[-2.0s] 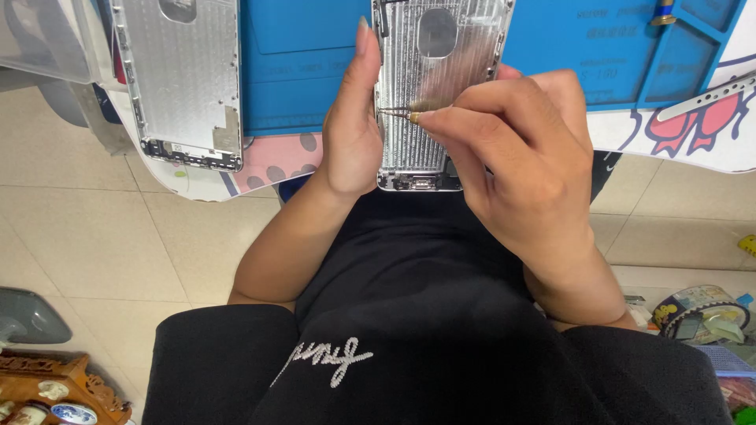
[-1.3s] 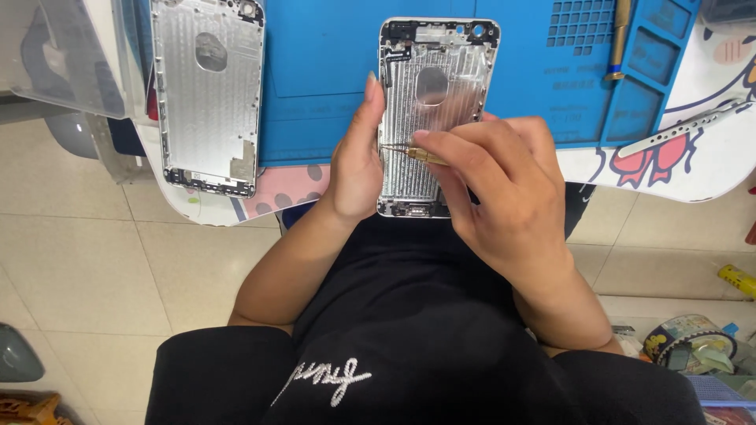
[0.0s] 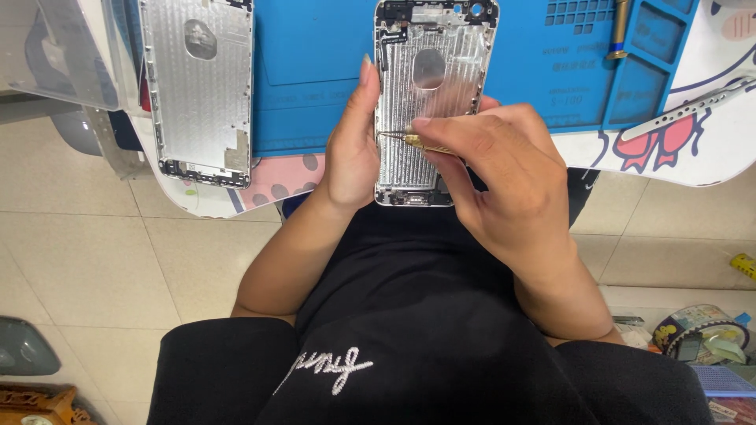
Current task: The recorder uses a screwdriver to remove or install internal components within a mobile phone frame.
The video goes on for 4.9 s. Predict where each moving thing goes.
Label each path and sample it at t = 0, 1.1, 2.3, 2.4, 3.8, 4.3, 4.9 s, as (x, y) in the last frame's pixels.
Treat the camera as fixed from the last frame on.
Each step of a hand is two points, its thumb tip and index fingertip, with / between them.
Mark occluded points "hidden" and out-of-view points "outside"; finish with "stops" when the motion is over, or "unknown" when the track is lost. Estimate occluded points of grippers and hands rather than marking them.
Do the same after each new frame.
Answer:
gold precision screwdriver: (425, 143) (543, 36) (557, 102) (517, 143) (427, 141) (420, 140) (416, 139)
left hand: (364, 67)/(445, 68) (360, 54)/(465, 56) (362, 60)/(465, 59) (364, 55)/(460, 61) (363, 64)/(453, 64) (358, 63)/(451, 70) (351, 61)/(447, 64)
right hand: (425, 150)/(420, 119) (545, 52)/(536, 8) (546, 108)/(598, 71) (494, 141)/(527, 112) (432, 147)/(438, 123) (430, 148)/(420, 118) (421, 143)/(415, 115)

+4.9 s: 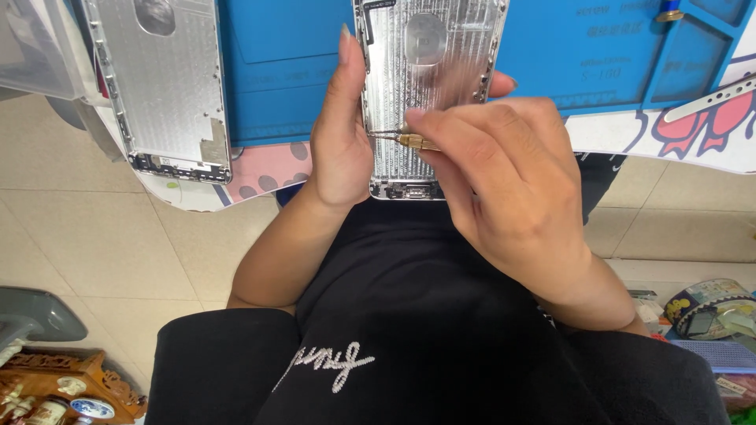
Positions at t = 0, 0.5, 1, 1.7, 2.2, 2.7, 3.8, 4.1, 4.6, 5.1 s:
silver phone frame with black components: (423, 83) (424, 81) (422, 82) (427, 83) (425, 81) (429, 81) (441, 87) (437, 81) stops
gold precision screwdriver: (417, 142) (408, 139) (407, 141) (412, 142) (413, 141) (413, 143) (518, 126) (548, 127) (625, 17) outside
left hand: (340, 43)/(458, 43) (336, 40)/(461, 51) (338, 44)/(464, 54) (342, 44)/(463, 56) (340, 48)/(460, 52) (345, 33)/(467, 45) (442, 88)/(478, 63) (428, 77)/(482, 55) (401, 59)/(473, 43) (410, 70)/(474, 42)
right hand: (423, 144)/(414, 116) (426, 145)/(406, 115) (406, 154)/(405, 122) (422, 145)/(408, 116) (407, 150)/(406, 113) (422, 148)/(425, 134) (502, 137)/(518, 118) (527, 126)/(548, 110) (592, 1)/outside (593, 8)/outside

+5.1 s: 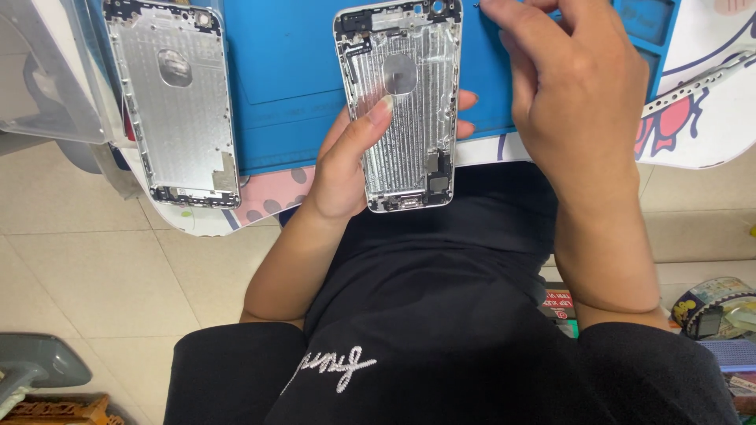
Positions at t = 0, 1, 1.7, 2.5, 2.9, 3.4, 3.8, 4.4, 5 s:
silver phone frame with black components: (403, 109) (406, 109) (403, 107) (397, 105) (392, 105) (375, 106) (388, 112) (387, 126) (388, 104)
gold precision screwdriver: (510, 24) (511, 32) (526, 16) hidden hidden (521, 64) outside (551, 142) (546, 305)
left hand: (383, 102)/(436, 76) (385, 104)/(440, 78) (373, 93)/(439, 77) (322, 74)/(425, 67) (315, 72)/(417, 68) (304, 78)/(401, 64) (313, 76)/(416, 66) (319, 87)/(426, 68) (316, 64)/(426, 48)
right hand: (525, 45)/(495, 15) (514, 54)/(500, 20) (552, 50)/(546, 39) (428, 182)/(412, 174) (423, 179)/(430, 190) (471, 93)/(481, 80) (483, 6)/(497, 16) (552, 148)/(566, 95) (504, 360)/(483, 383)

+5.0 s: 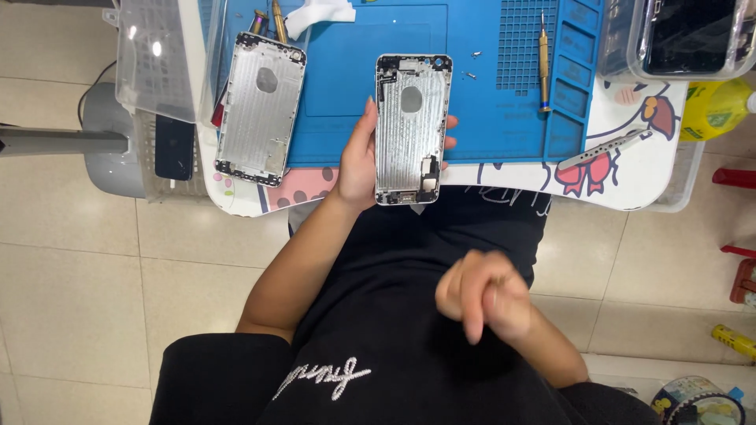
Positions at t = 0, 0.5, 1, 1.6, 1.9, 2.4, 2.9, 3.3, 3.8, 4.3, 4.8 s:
gold precision screwdriver: (521, 256) (523, 364) (431, 175) (402, 161) (402, 163) (403, 164) (406, 162) (403, 163) (403, 162) (402, 163) (397, 159)
left hand: (367, 96)/(438, 96) (361, 92)/(429, 89) (362, 100)/(422, 101) (367, 106)/(426, 106) (368, 109)/(425, 107) (369, 110)/(429, 106) (368, 107)/(430, 109) (368, 107)/(433, 104) (367, 108)/(430, 103) stops
right hand: (492, 298)/(476, 326) (544, 367)/(507, 359) (421, 183)/(424, 163) (410, 169)/(407, 150) (411, 172)/(407, 152) (413, 171)/(411, 153) (416, 167)/(413, 152) (414, 169)/(410, 154) (412, 169)/(410, 153) (412, 168)/(410, 153) (408, 169)/(400, 148)

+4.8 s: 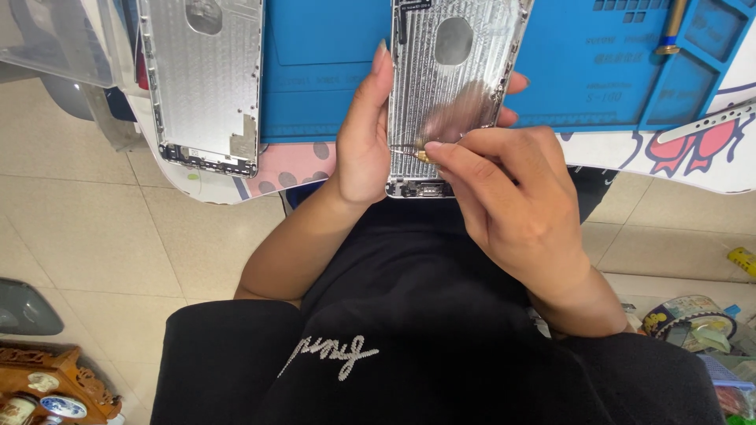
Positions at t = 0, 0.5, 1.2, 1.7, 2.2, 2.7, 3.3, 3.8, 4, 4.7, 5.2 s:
gold precision screwdriver: (425, 156) (426, 153) (428, 154) (428, 155) (425, 154) (426, 157) (427, 155) (423, 154) (427, 157) (446, 153) (601, 74)
right hand: (441, 167)/(433, 145) (443, 163)/(439, 147) (445, 165)/(440, 151) (442, 163)/(440, 146) (442, 166)/(435, 140) (440, 164)/(422, 134) (438, 158)/(424, 133) (440, 162)/(425, 140) (441, 162)/(430, 139) (457, 155)/(468, 142) (616, 89)/(620, 74)

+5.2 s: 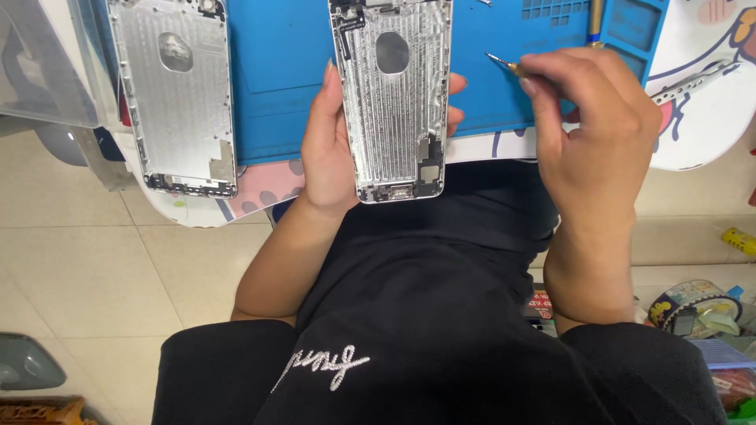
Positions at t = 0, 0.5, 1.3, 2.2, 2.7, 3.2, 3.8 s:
gold precision screwdriver: (521, 71) (514, 97) (504, 138) (383, 163) (419, 159) (421, 205) (387, 211)
left hand: (326, 64)/(425, 63) (324, 69)/(420, 62) (320, 71)/(409, 59) (327, 67)/(422, 51) (329, 67)/(421, 49) (326, 67)/(418, 46) (324, 70)/(415, 55)
right hand: (537, 82)/(535, 69) (520, 94)/(489, 58) (498, 146)/(509, 131) (392, 177)/(391, 159) (423, 167)/(433, 151) (397, 182)/(401, 165) (389, 178)/(388, 164)

